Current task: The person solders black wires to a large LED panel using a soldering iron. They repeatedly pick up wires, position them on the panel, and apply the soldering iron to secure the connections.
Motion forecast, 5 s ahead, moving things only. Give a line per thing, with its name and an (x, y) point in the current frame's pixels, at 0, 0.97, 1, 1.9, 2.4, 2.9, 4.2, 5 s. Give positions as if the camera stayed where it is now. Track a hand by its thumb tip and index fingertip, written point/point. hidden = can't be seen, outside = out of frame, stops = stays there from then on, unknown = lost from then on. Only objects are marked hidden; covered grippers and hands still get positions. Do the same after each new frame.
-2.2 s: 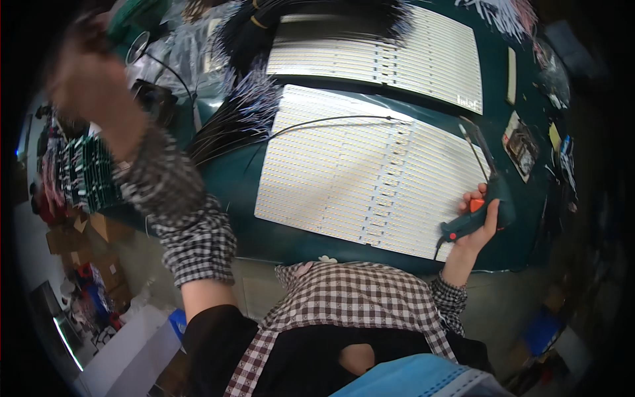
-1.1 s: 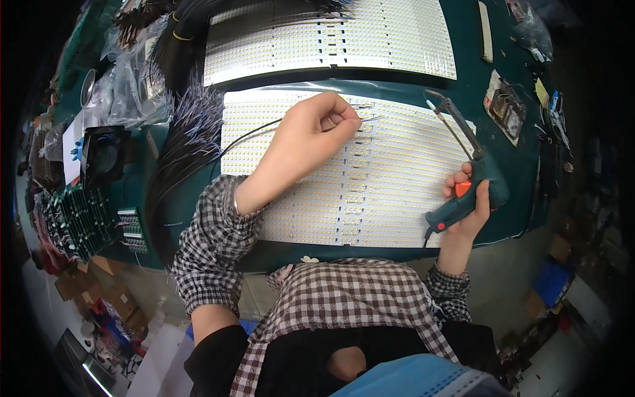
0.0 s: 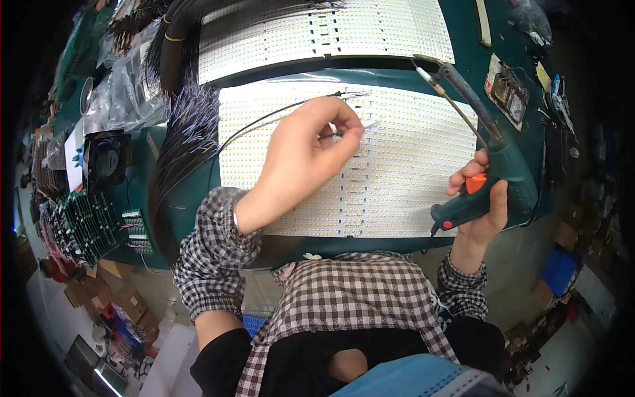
green soldering gun: (502, 154) (492, 168) (492, 169) (470, 170) (460, 171) (456, 171) (451, 170) (448, 170)
thin black wire: (327, 136) (333, 108) (333, 108) (338, 103) stops
left hand: (355, 135)/(353, 130) (346, 112)/(346, 106) stops
right hand: (505, 183)/(478, 152) (497, 194)/(474, 169) (496, 194)/(474, 169) (469, 198)/(455, 174) (451, 202)/(446, 177) (446, 202)/(441, 176) (441, 200)/(438, 176) (437, 201)/(434, 177)

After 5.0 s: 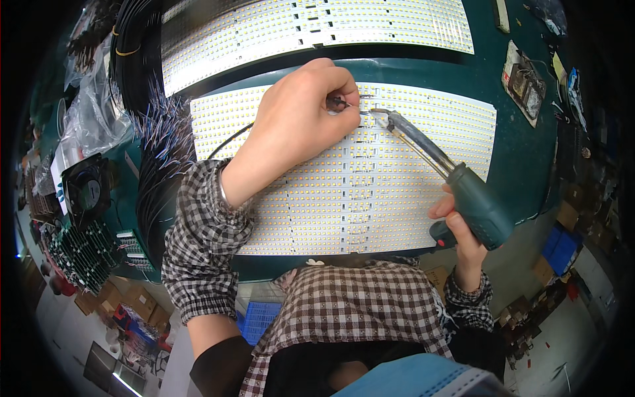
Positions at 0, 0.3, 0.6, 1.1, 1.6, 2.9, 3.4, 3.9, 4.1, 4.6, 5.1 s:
right hand: (448, 215)/(445, 184) (447, 214)/(445, 184) (446, 214)/(445, 184) (450, 214)/(448, 183) (462, 209)/(456, 177) (461, 210)/(455, 178) (453, 213)/(449, 181) stops

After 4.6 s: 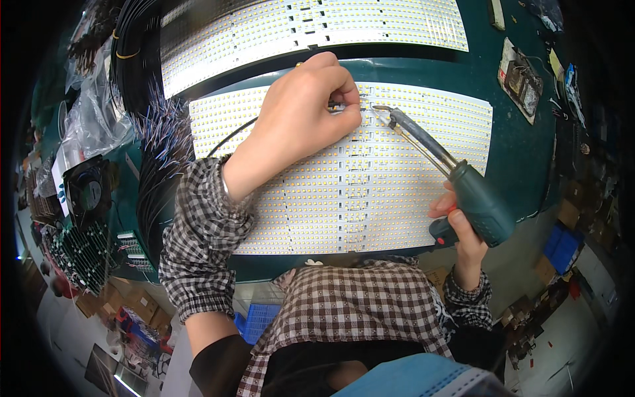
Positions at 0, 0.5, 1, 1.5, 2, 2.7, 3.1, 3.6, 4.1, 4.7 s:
thin black wire: (336, 108) (339, 110) hidden hidden hidden (236, 133) (237, 133) (237, 131) (238, 131) hidden

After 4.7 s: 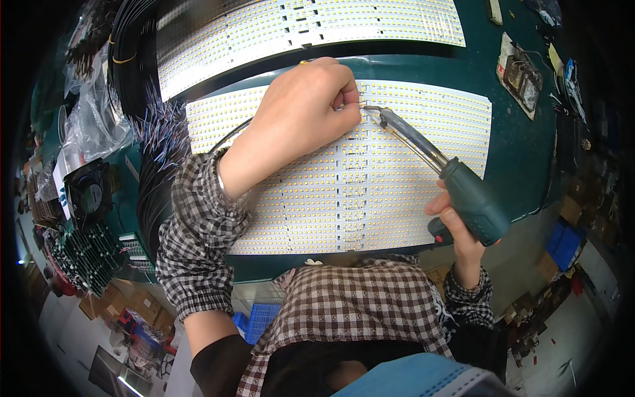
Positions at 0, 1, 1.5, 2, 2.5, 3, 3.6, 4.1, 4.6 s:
green soldering gun: (453, 174) (453, 174) (451, 174) (461, 174) (477, 174) (489, 175) (499, 178) (502, 179) (505, 179)
thin black wire: hidden hidden (239, 131) (239, 131) (229, 139) (242, 154) stops
right hand: (442, 209)/(442, 181) (440, 210)/(442, 182) (439, 210)/(441, 183) (448, 209)/(448, 180) (465, 206)/(460, 179) (480, 205)/(472, 180) (493, 205)/(481, 178) (494, 206)/(484, 178) (499, 206)/(485, 178)

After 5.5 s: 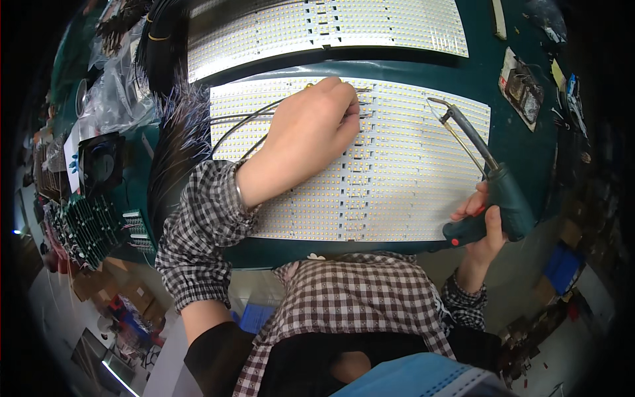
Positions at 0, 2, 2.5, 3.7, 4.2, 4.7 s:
green soldering gun: (499, 179) (468, 185) (464, 186) (457, 186) stops
right hand: (495, 207)/(480, 182) (455, 220)/(454, 189) (450, 218)/(449, 189) (443, 220)/(444, 190) stops

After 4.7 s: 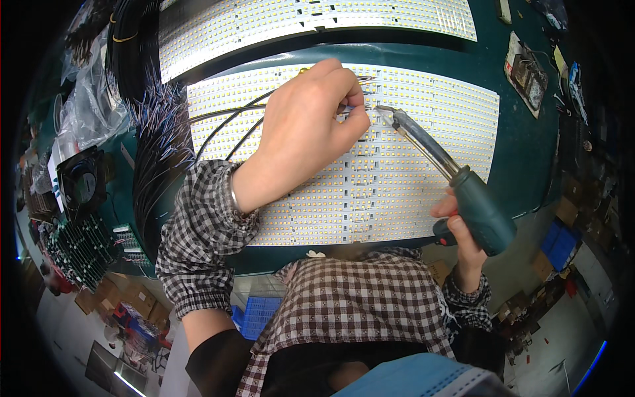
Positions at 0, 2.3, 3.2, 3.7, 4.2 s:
green soldering gun: (463, 182) (461, 183) (464, 185) (478, 180) (482, 179)
right hand: (448, 219)/(449, 185) (445, 219)/(448, 187) (438, 221)/(451, 194) (462, 216)/(460, 183) (471, 216)/(465, 181)

